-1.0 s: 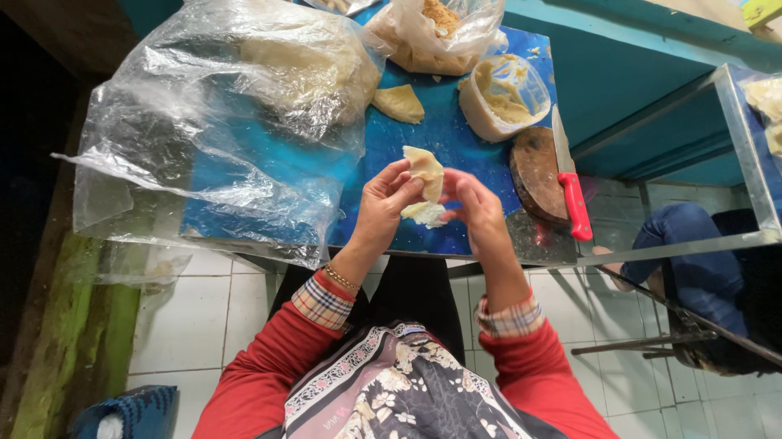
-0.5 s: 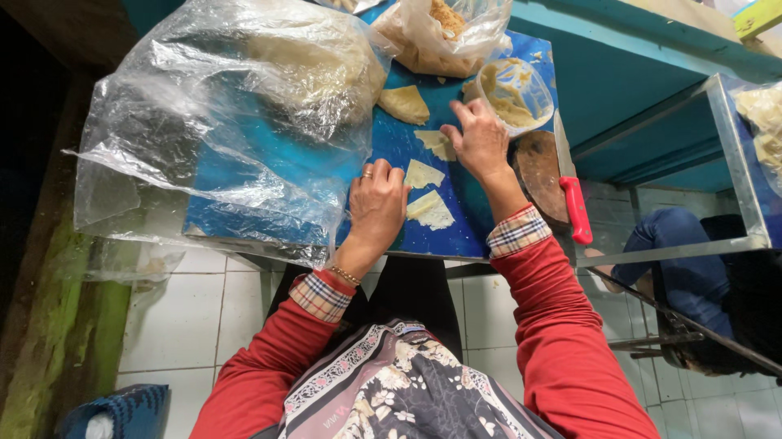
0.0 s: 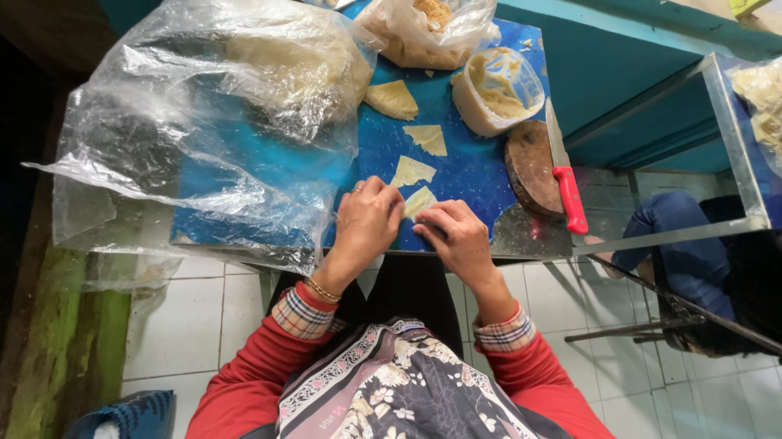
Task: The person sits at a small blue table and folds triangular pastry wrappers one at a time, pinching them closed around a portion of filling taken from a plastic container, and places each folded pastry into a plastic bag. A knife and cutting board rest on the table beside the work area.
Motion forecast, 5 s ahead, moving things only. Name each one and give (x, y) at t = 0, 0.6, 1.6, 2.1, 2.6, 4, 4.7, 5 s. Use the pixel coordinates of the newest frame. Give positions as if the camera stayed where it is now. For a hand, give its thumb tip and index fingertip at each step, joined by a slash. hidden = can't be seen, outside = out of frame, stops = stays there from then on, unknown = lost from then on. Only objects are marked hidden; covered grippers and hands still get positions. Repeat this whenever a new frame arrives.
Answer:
small cream plastic spoon: hidden hidden hidden hidden hidden (442, 0) (465, 129) (449, 203)
left hand: (401, 206)/(398, 204) (403, 207)/(398, 205) (395, 220)/(397, 216) (397, 221)/(399, 210) (408, 228)/(413, 213) (417, 228)/(415, 204) (410, 237)/(408, 214) (404, 224)/(399, 209)
right hand: (418, 225)/(421, 216) (436, 223)/(426, 218) (498, 120)/(504, 100) (497, 123)/(503, 114) (450, 203)/(418, 189) outside (491, 133)/(487, 136) (472, 204)/(469, 200)

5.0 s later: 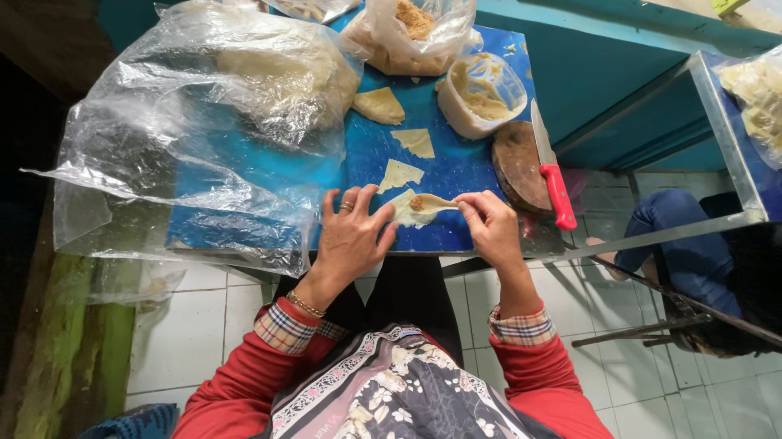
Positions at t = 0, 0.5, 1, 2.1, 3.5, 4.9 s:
small cream plastic spoon: (436, 204) (429, 204) (451, 116) (422, 26) stops
left hand: (394, 226)/(389, 211) (402, 226)/(412, 206) (390, 219)/(392, 208) (372, 218)/(372, 216) (406, 210)/(400, 199) (404, 218)/(399, 219)
right hand: (461, 205)/(458, 201) (457, 208)/(449, 198) (488, 120)/(481, 114) (429, 223)/(430, 215) (410, 224)/(409, 209) (410, 218)/(416, 215)

